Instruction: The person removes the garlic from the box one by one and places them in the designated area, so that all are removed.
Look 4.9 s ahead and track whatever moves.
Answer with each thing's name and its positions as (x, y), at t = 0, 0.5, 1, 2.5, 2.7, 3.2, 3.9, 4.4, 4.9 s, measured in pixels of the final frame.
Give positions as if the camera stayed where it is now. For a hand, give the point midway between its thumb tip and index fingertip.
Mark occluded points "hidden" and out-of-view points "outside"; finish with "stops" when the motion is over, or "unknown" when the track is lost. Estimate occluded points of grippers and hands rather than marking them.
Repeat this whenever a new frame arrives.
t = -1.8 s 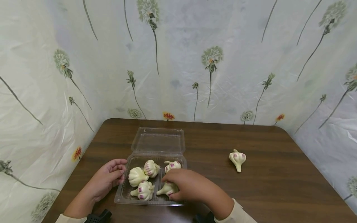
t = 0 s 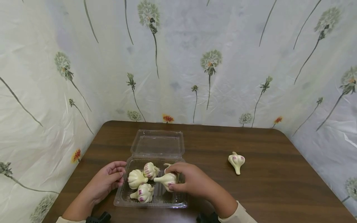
garlic bulb with purple streaks: (169, 181) (174, 170) (187, 167) (217, 162) (222, 162) (230, 164) (243, 165) (250, 166) (253, 168)
right hand: (174, 177) (181, 167) (193, 164) (222, 159) (227, 158) (235, 160) (247, 160) (255, 160) (258, 162)

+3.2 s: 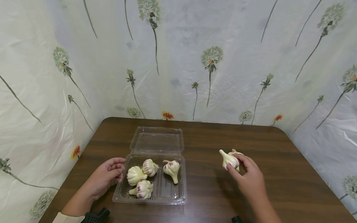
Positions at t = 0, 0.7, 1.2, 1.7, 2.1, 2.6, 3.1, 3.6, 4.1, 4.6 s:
garlic bulb with purple streaks: (230, 162) (242, 162) (249, 163) (252, 166) stops
right hand: (234, 158) (247, 158) (254, 158) (258, 160) (259, 161) (258, 160) (257, 159) (257, 158) (258, 157) (259, 155)

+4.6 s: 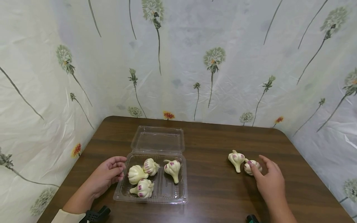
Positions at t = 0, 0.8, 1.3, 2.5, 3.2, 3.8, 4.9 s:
right hand: (259, 157) (239, 159) (219, 167) (183, 175) (169, 178) (161, 181) (156, 181)

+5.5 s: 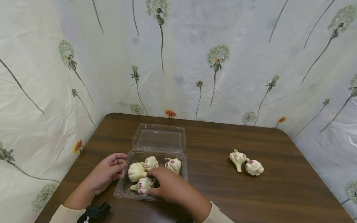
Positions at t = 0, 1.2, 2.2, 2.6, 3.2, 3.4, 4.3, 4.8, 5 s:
garlic bulb with purple streaks: (144, 186) (144, 186) (142, 186) (142, 187) (136, 187) (136, 187) (137, 187) (140, 187) (141, 187)
right hand: (155, 181) (156, 184) (155, 184) (155, 184) (151, 183) (150, 183) (148, 183) (151, 183) (151, 182)

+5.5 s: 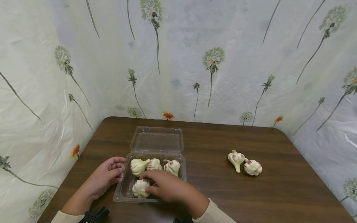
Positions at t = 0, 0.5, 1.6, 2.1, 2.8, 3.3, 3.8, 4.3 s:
garlic bulb with purple streaks: (141, 188) (144, 185) (169, 164) (188, 161) (214, 165) (228, 168) (245, 168) (262, 168)
right hand: (151, 182) (153, 177) (180, 160) (199, 157) (223, 162) (237, 165) (254, 165) (270, 165)

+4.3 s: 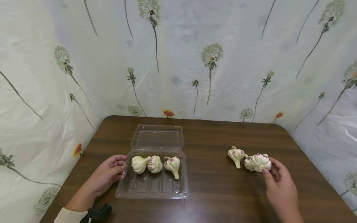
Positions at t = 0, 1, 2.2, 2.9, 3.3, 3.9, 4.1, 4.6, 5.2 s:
garlic bulb with purple streaks: (261, 163) (271, 171) stops
right hand: (270, 160) (281, 166) (284, 162) (230, 161) (210, 164) (190, 159) (183, 160) (174, 160) (173, 160)

